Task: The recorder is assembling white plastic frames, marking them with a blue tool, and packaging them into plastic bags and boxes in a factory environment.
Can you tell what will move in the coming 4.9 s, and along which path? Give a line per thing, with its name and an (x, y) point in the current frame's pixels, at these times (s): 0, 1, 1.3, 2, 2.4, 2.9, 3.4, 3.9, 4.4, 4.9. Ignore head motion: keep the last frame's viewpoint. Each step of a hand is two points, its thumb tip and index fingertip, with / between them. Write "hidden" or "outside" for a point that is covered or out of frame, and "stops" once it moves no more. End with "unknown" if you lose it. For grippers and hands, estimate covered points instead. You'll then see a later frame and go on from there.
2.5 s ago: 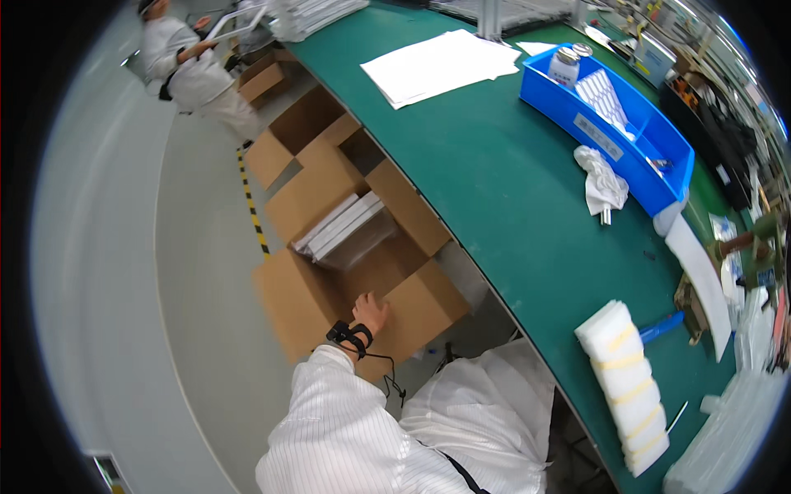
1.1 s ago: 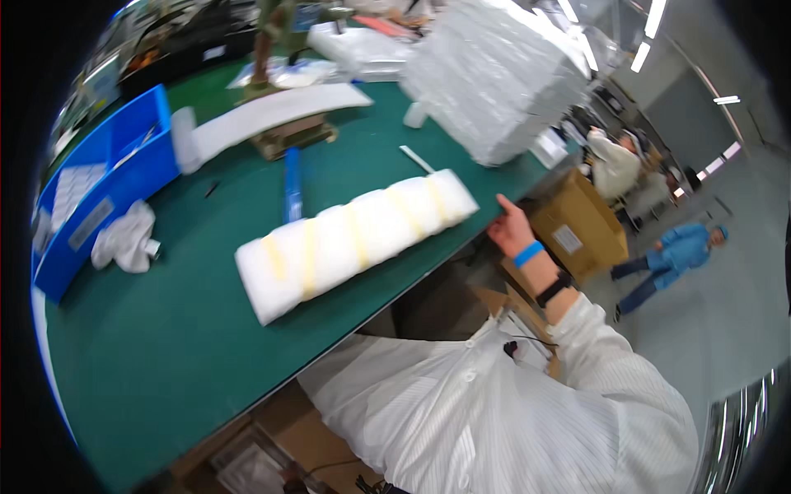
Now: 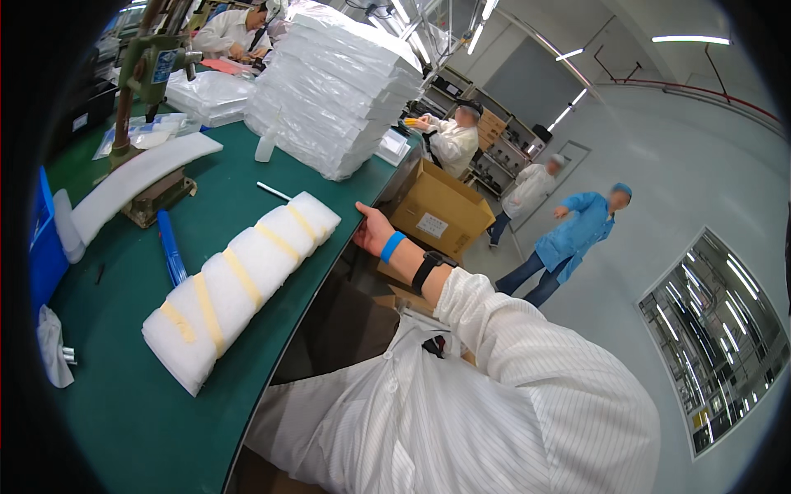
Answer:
white plastic frame: hidden hidden hidden outside outside outside (313, 363) (307, 331) (355, 310) (391, 328)
bagged white plastic frame: hidden hidden hidden outside (675, 315) hidden hidden outside outside (306, 168)
clear plastic bag: hidden hidden hidden outside outside outside (324, 369) (313, 331) (360, 313) (403, 341)
left hand: (268, 487)/(261, 487) outside/(245, 493) outside outside (647, 489)/outside unknown
right hand: (357, 201)/(348, 209) (342, 208)/(337, 218) (344, 210)/(338, 222) (352, 428)/(351, 450) (344, 445)/outside (358, 118)/(336, 133) (318, 95)/(209, 48) (327, 164)/(238, 139) (383, 185)/(305, 174) (440, 199)/(360, 191)

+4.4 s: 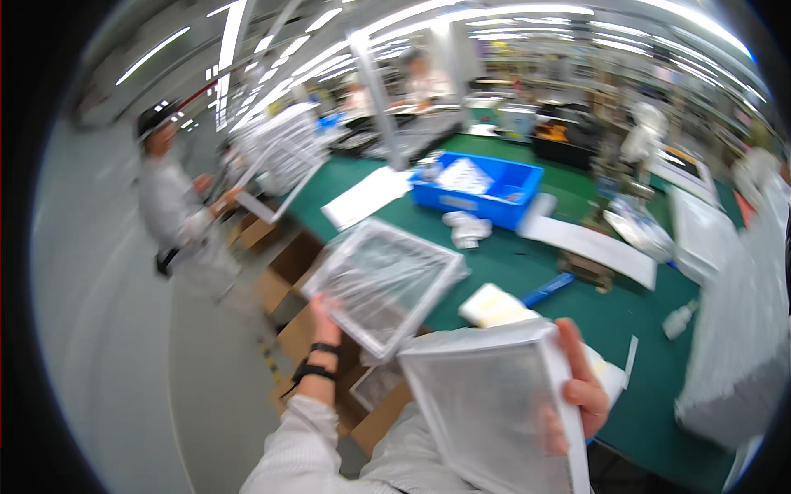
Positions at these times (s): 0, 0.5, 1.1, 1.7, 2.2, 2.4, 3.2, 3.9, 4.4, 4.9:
white plastic frame: (494, 414) (529, 485) (548, 484) (553, 487) (553, 488) (554, 487) (558, 482) (558, 330) (515, 395) (502, 407)
bagged white plastic frame: (383, 287) (391, 272) stops
clear plastic bag: (492, 417) (484, 471) (534, 473) (534, 483) (535, 489) (530, 489) outside (568, 333) (584, 351) (570, 313)
left hand: (317, 292)/(323, 296) (398, 333)/(407, 326) (480, 438)/(496, 423) (493, 455)/(510, 443) (497, 453)/(512, 443) (493, 453)/(508, 443) (504, 461)/(527, 446) (466, 322)/(480, 288) (450, 348)/(462, 300) (448, 347)/(454, 323)
right hand: (574, 391)/(553, 320) (556, 448)/(554, 366) outside outside outside outside outside (635, 345)/(627, 345) (645, 419)/(664, 394) (606, 416)/(645, 375)

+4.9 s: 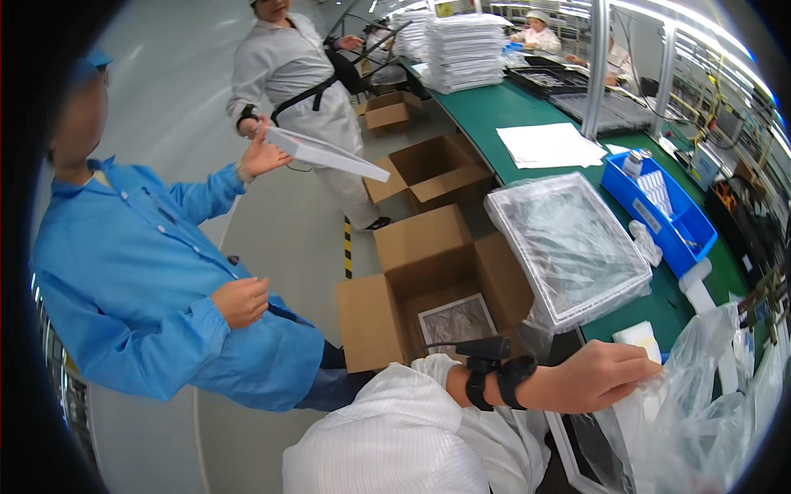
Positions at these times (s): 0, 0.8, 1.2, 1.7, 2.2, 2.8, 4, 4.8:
white plastic frame: (606, 451) (599, 428) (597, 416) (602, 433) (602, 446) (607, 440) (675, 381) (686, 384)
clear plastic bag: (698, 408) (627, 323) (471, 297) (444, 316) (451, 306) (470, 323) stops
taped white foam block: (643, 370) (643, 370) (643, 370) (643, 370) (643, 370) (643, 370) (643, 370) (650, 413)
left hand: (630, 387)/(654, 372) (586, 314)/(585, 277) (450, 294)/(449, 291) (418, 296)/(414, 295) (438, 301)/(434, 300) (475, 229)/(475, 215) (635, 360)/(646, 335) (610, 417)/(656, 401)
right hand: outside (679, 454)/(688, 429) (667, 456)/(682, 431) (659, 466)/(677, 440) (666, 469)/(677, 447) (619, 485)/(649, 455) (722, 341)/(724, 352) (674, 373)/(677, 360)

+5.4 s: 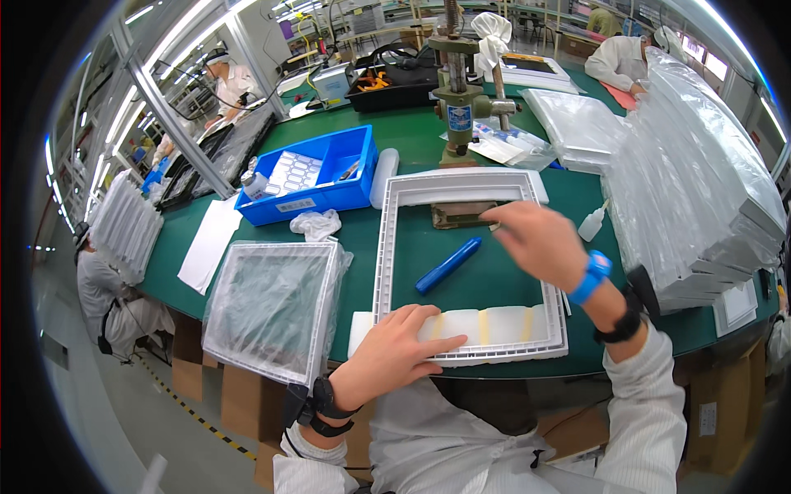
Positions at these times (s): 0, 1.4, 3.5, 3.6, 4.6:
blue pen-shaped tool: (447, 266) (447, 266) (449, 392) (456, 393) (483, 401)
thin silver-white rod: (494, 227) (497, 422) (410, 422) (417, 422) (462, 417)
left hand: (437, 369)/(468, 340) (490, 425)/(503, 391) (416, 416)/(423, 390) (419, 420)/(428, 393) (451, 424)/(463, 401)
right hand: (502, 235)/(492, 217) (493, 425)/(498, 413) (483, 380)/(459, 364) (484, 385)/(462, 369) (499, 400)/(481, 387)

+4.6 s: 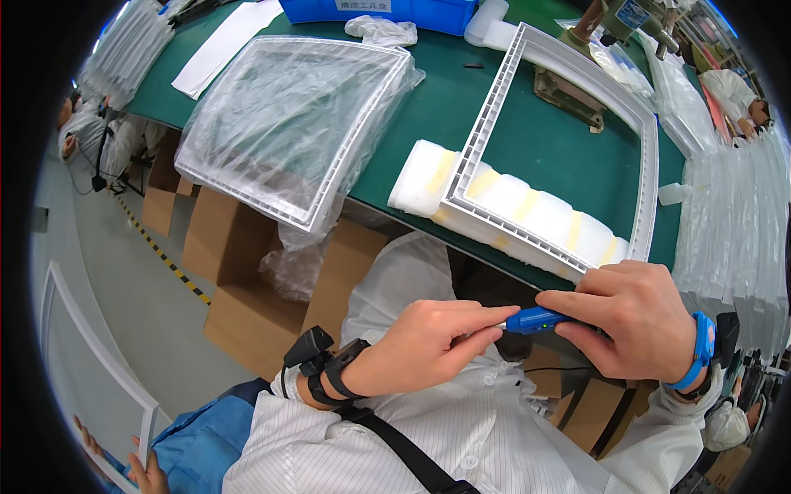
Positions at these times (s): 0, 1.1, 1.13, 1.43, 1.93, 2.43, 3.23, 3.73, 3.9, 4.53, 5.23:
blue pen-shaped tool: (546, 321) (579, 156) (576, 159) (582, 164) stops
thin silver-white rod: (497, 327) (506, 320) (504, 321) (494, 326) (511, 336) (477, 342) (457, 350) (455, 354) (453, 354) (480, 330) (493, 395)
left hand: (489, 334)/(513, 310) (502, 328)/(516, 318) (501, 328)/(516, 319) (487, 336)/(503, 325) (488, 332)/(508, 321) (466, 347)/(469, 340) (450, 352)/(452, 348) (448, 356)/(451, 352) (445, 358)/(446, 354) (437, 304)/(432, 311) (348, 276)/(340, 281)
right hand: (570, 329)/(558, 305) (584, 167)/(582, 151) (579, 169)/(577, 154) (601, 269)/(605, 251) (512, 343)/(514, 329) (486, 348)/(486, 342) (465, 354)/(467, 351) (463, 358)/(465, 355) (458, 360)/(462, 358) (476, 336)/(471, 331) (539, 328)/(526, 324)

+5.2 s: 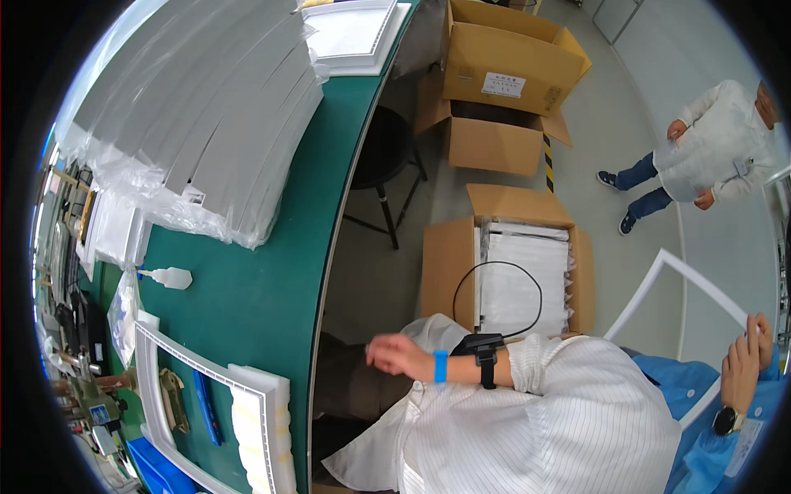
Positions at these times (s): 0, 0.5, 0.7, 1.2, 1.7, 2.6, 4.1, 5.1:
blue pen-shaped tool: (208, 408) (208, 408) (208, 408) (208, 408) (208, 408) (208, 408) (190, 475) (385, 468)
thin silver-white rod: (478, 312) (510, 270) (520, 259) (557, 53) hidden hidden hidden (418, 434)
left hand: (383, 488)/(389, 490) (376, 490)/(382, 490) (380, 474)/(385, 475) (374, 456)/(383, 453) (378, 415)/(387, 405) (389, 412)/(392, 406) outside (354, 464)/(341, 466)
right hand: (371, 349)/(371, 362) (504, 273)/(509, 265) (513, 261)/(519, 252) (554, 54)/(567, 37) outside (435, 372)/(449, 368) (207, 460)/(191, 454) (408, 462)/(384, 453)

